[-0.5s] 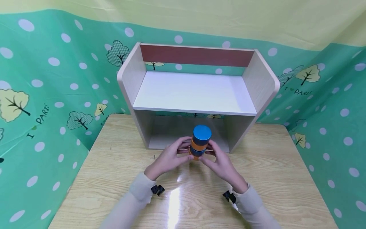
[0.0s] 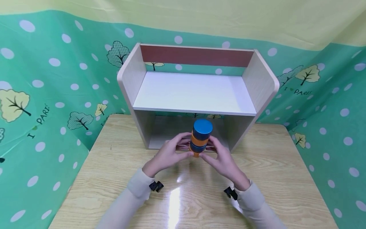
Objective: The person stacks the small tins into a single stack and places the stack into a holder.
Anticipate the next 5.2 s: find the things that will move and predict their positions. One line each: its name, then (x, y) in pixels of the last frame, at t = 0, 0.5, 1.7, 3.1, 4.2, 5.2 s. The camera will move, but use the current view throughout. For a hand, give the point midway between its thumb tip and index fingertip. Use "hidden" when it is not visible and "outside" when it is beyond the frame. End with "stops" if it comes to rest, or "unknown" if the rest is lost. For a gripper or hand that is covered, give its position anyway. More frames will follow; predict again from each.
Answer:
stack of blue and orange tins: (200, 137) (200, 131) (203, 113) (204, 89) (203, 80) (202, 77)
left hand: (191, 145) (190, 140) (191, 124) (193, 101) (192, 92) (190, 89)
right hand: (200, 146) (200, 141) (204, 125) (204, 102) (204, 92) (205, 92)

